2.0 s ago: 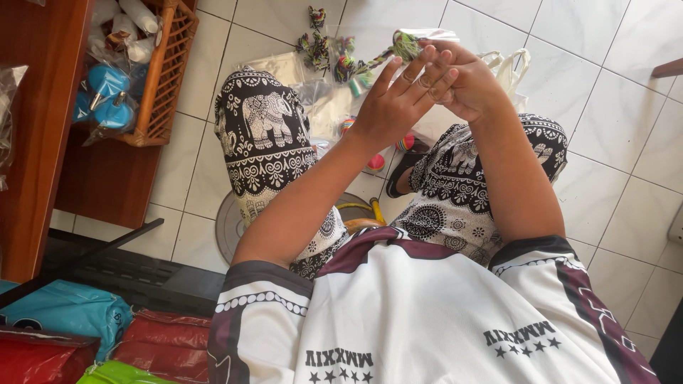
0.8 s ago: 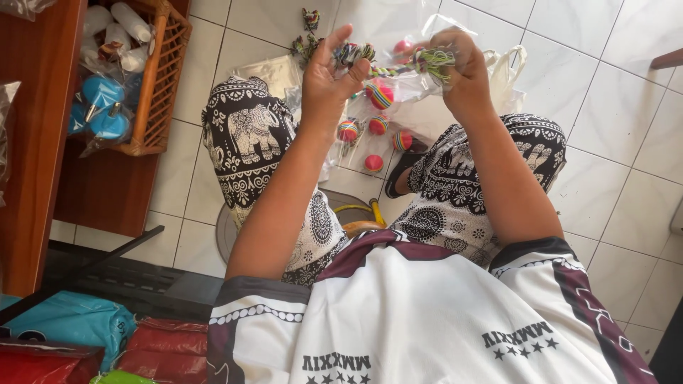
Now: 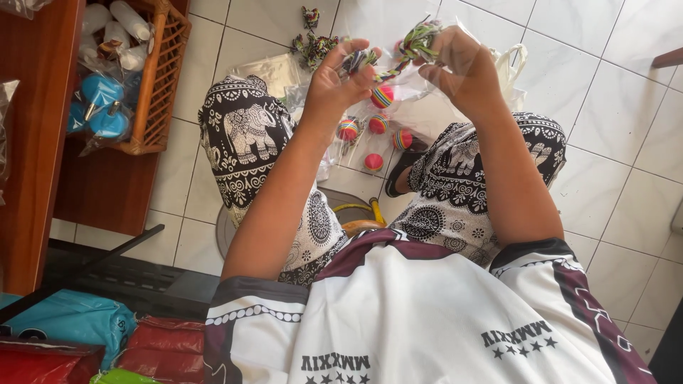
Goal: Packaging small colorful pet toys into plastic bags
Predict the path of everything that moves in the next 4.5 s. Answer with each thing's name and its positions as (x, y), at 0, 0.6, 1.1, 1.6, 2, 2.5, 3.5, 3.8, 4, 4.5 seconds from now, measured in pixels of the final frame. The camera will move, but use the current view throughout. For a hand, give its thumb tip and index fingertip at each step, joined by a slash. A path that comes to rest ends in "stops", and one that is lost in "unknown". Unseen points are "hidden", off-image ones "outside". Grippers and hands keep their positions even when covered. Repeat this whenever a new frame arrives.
green multicolored knotted rope toy: (393, 66) (386, 80) (380, 86) (379, 98) (378, 86) (374, 90) (377, 96) (377, 91) (377, 73) (407, 62)
clear plastic bag: (414, 59) (403, 80) (396, 88) (400, 98) (397, 86) (392, 87) (390, 93) (390, 91) (395, 67) (392, 61)
left hand: (373, 73)/(366, 45) (372, 123)/(381, 67) (371, 92)/(374, 73) (373, 93)/(386, 77) (364, 80)/(371, 68) (370, 80)/(379, 38) (364, 86)/(377, 107) (368, 86)/(386, 51) (361, 74)/(376, 36) (350, 77)/(370, 28)
right hand: (419, 76)/(434, 62) (419, 106)/(411, 75) (407, 107)/(389, 79) (412, 93)/(406, 106) (412, 99)/(405, 58) (421, 109)/(402, 72) (405, 107)/(392, 69) (412, 88)/(397, 63) (478, 56)/(466, 40) (451, 37)/(454, 43)

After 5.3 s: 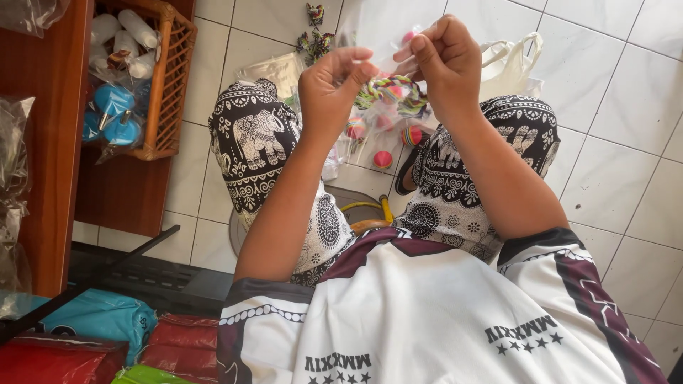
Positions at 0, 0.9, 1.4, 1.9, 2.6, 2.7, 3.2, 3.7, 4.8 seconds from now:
green multicolored knotted rope toy: (391, 92) (390, 81) (369, 95) (430, 13) stops
clear plastic bag: (386, 75) (385, 70) (374, 80) (427, 17) (432, 12) stops
clear plastic bag: hidden hidden hidden hidden hidden hidden (332, 86) (325, 90) (326, 55)
left hand: (372, 68)/(367, 54) (364, 67)/(362, 46) (351, 78)/(356, 77) (327, 80)/(326, 63) (320, 80)/(316, 64) (322, 81)/(317, 63) (334, 93)/(326, 74) (338, 100)/(331, 81) (324, 107)/(310, 82)
right hand: (415, 41)/(424, 45) (409, 43)/(406, 36) (398, 49)/(406, 45) outside (403, 38)/(401, 27) (359, 66)/(357, 64) (334, 96)/(320, 93) (324, 97)/(323, 99) (340, 40)/(342, 39)

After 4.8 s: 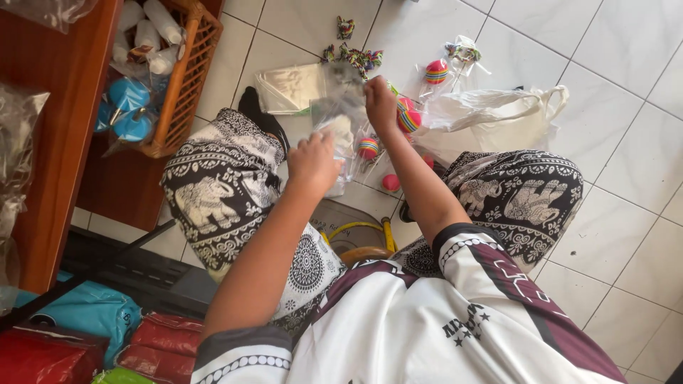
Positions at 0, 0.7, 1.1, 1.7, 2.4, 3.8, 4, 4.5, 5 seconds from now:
clear plastic bag: (348, 98) (356, 141) (347, 150) (353, 168) (348, 161) (348, 102) (352, 110) (370, 169) (387, 193)
green and purple knotted rope toy: hidden hidden hidden hidden (370, 90) (370, 59) (371, 56) (404, 52) (445, 127)
left hand: (339, 163)/(329, 135) (342, 130)/(338, 121) (324, 141)/(319, 123) (349, 169)/(354, 159) (339, 159)/(348, 151) (334, 148)/(339, 152) (338, 149)/(343, 152) (354, 149)/(362, 145) (396, 161)/(397, 159)
right hand: (365, 86)/(368, 86) (379, 140)/(385, 129) (373, 156)/(375, 155) (357, 164)/(358, 163) (357, 158)/(361, 160) (362, 74)/(359, 74) (375, 67)/(372, 57) (411, 37)/(386, 41) (446, 126)/(432, 119)

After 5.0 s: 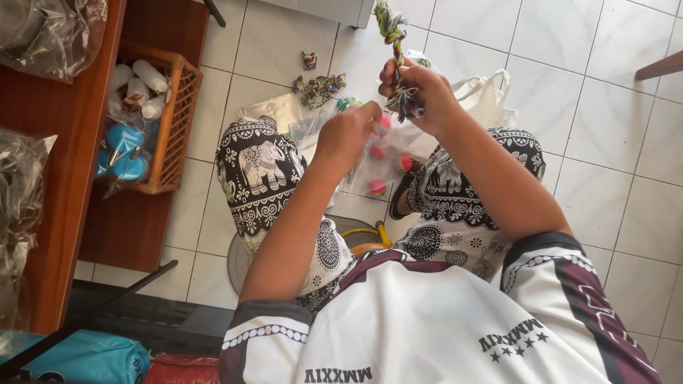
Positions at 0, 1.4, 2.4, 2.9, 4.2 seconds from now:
clear plastic bag: (371, 158) (370, 173) (366, 167) (369, 172) (357, 153)
green and purple knotted rope toy: (398, 62) (408, 94) (380, 129) (380, 162) (350, 173)
left hand: (371, 124)/(372, 121) (379, 124)/(381, 129) (363, 115)/(370, 116) (376, 118)/(381, 121) (368, 140)/(376, 136)
right hand: (404, 73)/(390, 69) (387, 118)/(389, 105) (387, 113)/(382, 116) (393, 130)/(393, 136) (392, 149)/(387, 152)

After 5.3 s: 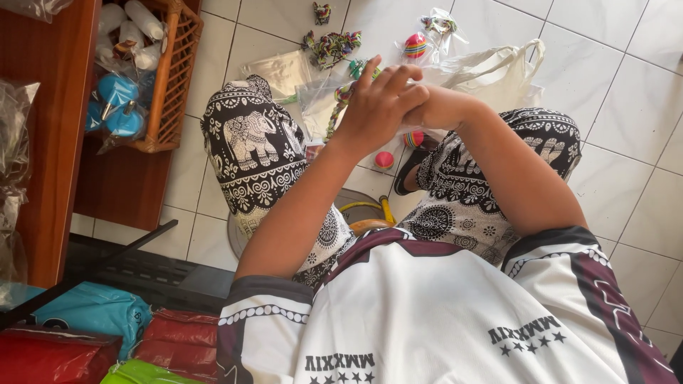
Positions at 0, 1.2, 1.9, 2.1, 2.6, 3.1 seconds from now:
clear plastic bag: (352, 112) (406, 87) (421, 92) (419, 89) (409, 91) (392, 49)
green and purple knotted rope toy: (340, 107) (374, 78) (380, 87) (377, 80) (372, 80) (381, 63)
left hand: (417, 103)/(420, 96) (374, 82)/(369, 58) (383, 84)/(377, 62) (378, 73)/(372, 50) (368, 68)/(363, 51) (366, 70)/(339, 57)
right hand: (404, 123)/(392, 117) (432, 77)/(395, 52) (436, 91)/(408, 78) (425, 102)/(396, 86) (411, 120)/(387, 100) (420, 41)/(416, 49)

